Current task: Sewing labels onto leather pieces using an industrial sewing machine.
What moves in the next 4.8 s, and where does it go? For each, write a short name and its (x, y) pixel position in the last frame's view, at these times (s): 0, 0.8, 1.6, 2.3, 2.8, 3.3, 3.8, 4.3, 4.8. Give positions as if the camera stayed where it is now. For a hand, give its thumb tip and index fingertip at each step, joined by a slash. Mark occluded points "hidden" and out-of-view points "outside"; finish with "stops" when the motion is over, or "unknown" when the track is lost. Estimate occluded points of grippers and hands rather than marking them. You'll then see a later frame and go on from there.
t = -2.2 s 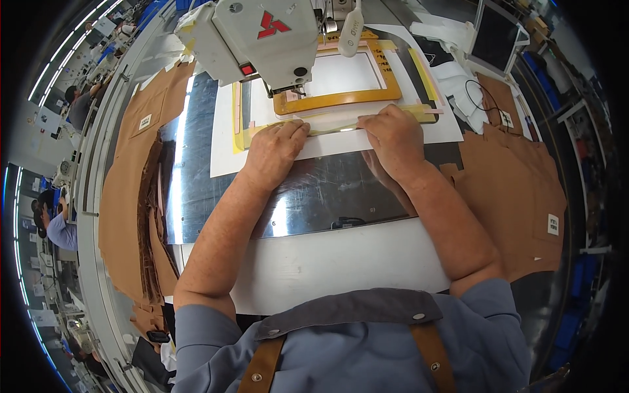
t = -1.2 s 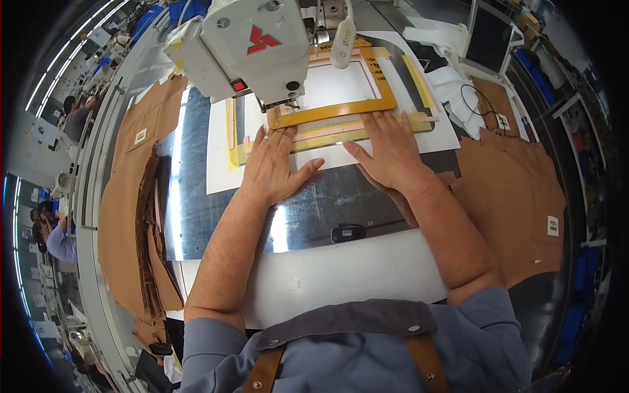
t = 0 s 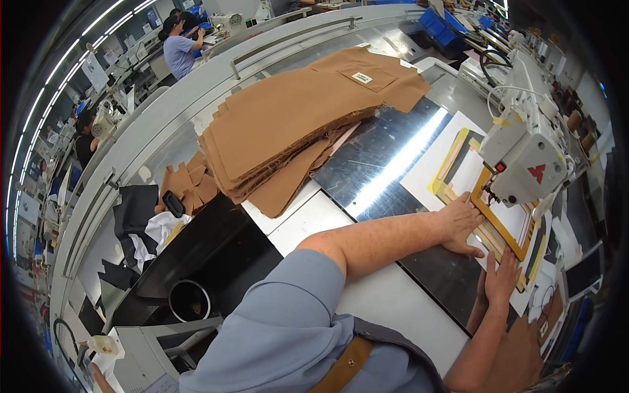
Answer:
large brown fabric panel: (280, 120) (280, 120) (280, 120) (280, 120) (280, 120) (274, 117) (275, 115) (277, 112) (279, 106)
left hand: (479, 257)/(479, 215) (480, 256)/(483, 216) (481, 252)/(485, 215) (361, 191)/(353, 188) (301, 160)/(292, 150) (282, 140)/(279, 138) (282, 141)/(279, 136) (276, 141)/(273, 137) (274, 126)/(269, 124)
right hand: (492, 255)/(509, 244) (499, 255)/(516, 252) (505, 256)/(524, 261) (510, 252)/(532, 251) (514, 250)/(534, 249) stops

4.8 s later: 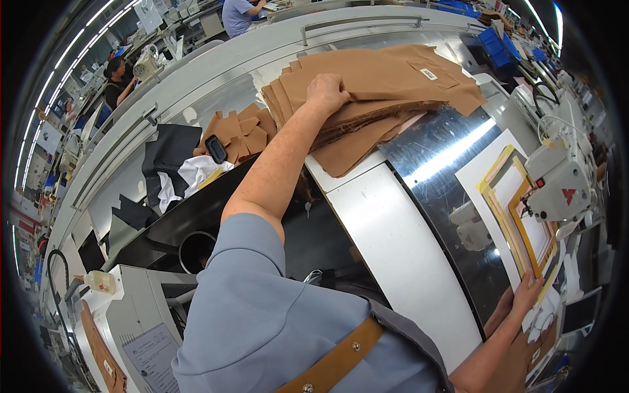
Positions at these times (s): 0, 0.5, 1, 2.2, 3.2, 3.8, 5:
large brown fabric panel: (349, 79) (352, 74) (354, 73) (399, 182) (449, 280) (446, 282) (457, 279)
left hand: (344, 95)/(339, 91) (358, 86)/(340, 82) (348, 75)/(342, 77) (397, 252)/(405, 244) (459, 225)/(461, 190) (468, 224)/(465, 220) (479, 217)/(478, 212)
right hand: (529, 271)/(541, 275) (529, 272)/(540, 276) (529, 271)/(542, 274) (481, 191)/(484, 175) (507, 305)/(523, 295) (513, 304)/(511, 310) (517, 309)/(512, 317)

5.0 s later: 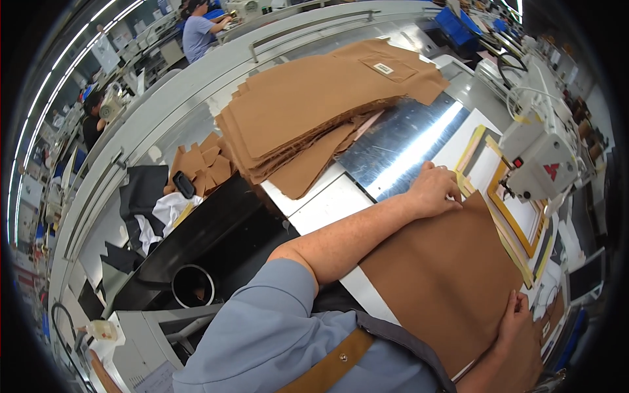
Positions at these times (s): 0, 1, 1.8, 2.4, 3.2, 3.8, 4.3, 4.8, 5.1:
large brown fabric panel: (444, 275) (464, 270) (464, 270) (467, 263) (491, 220) (496, 215) (500, 213) (507, 211) (510, 210)
left hand: (457, 209)/(454, 204) (464, 194)/(451, 187) (461, 194)/(450, 189) (472, 180)/(460, 173) (481, 139)/(478, 134) (465, 189)/(470, 165) (476, 207)/(473, 171) stops
right hand: (515, 291)/(512, 299) (521, 270)/(519, 277) (526, 263)/(524, 269) (527, 259)/(526, 266) (541, 209)/(542, 214) (535, 263)/(544, 252) stops

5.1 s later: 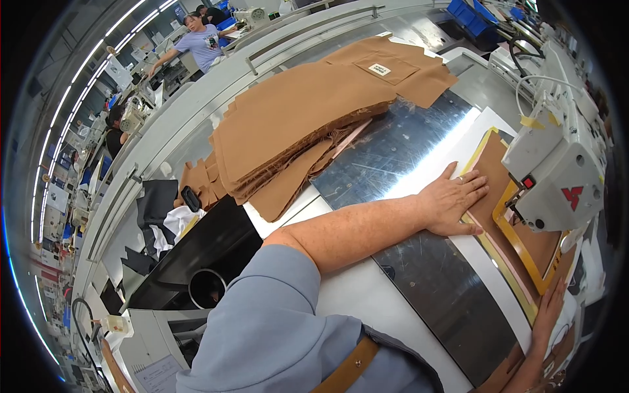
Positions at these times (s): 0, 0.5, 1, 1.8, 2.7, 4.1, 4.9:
large brown fabric panel: (526, 231) (524, 233) (525, 235) (527, 231) (519, 233) (516, 231) (533, 241)
left hand: (479, 232)/(483, 185) (478, 230)/(483, 184) (477, 230)/(482, 184) (463, 203)/(467, 167) (464, 204)/(472, 169) (456, 245)/(473, 208) (445, 223)/(461, 192)
right hand: (549, 292)/(561, 277) (549, 292)/(561, 278) (548, 292)/(561, 279) (543, 290)/(559, 282) (543, 297)/(559, 284) (528, 328)/(539, 310) (521, 331)/(544, 316)

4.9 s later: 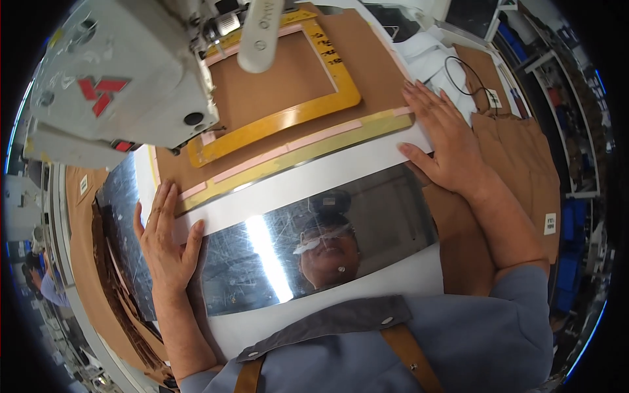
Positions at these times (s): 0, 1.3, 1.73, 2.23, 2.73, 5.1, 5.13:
brown pocket piece with white label: (482, 82) (482, 82) (482, 82) (473, 79) (476, 79) (317, 265) (316, 267)
left hand: (197, 220)/(173, 186) (200, 219)/(176, 186) (167, 208)/(166, 201) (167, 201)/(166, 194) (167, 199)/(167, 193) (273, 217)/(268, 214) (273, 217)/(269, 214)
right hand: (403, 144)/(407, 98) (408, 142)/(411, 100) (411, 131)/(416, 94) (459, 67)/(454, 52) (472, 56)/(473, 50) (330, 213)/(321, 191) (318, 218)/(311, 197)

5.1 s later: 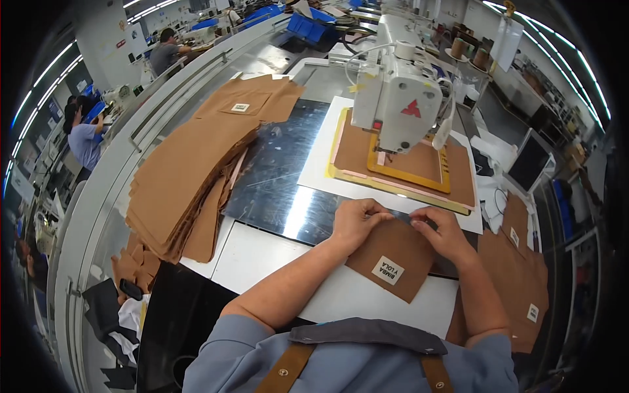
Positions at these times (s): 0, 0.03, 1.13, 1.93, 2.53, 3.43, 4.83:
brown pocket piece with white label: (391, 258) (391, 258) (406, 251) (413, 244) (408, 239) (409, 237) (402, 246)
left hand: (387, 216)/(383, 215) (388, 216)/(384, 215) (391, 208)/(387, 198) (394, 206)/(387, 192) (395, 198)/(386, 186) (65, 300)/(47, 299) (330, 207)/(319, 194)
right hand: (419, 228)/(417, 218) (414, 226)/(413, 217) (409, 215)/(411, 219) (417, 209)/(418, 213) (414, 206)/(413, 210) (408, 208)/(413, 206) (410, 212)/(410, 214)

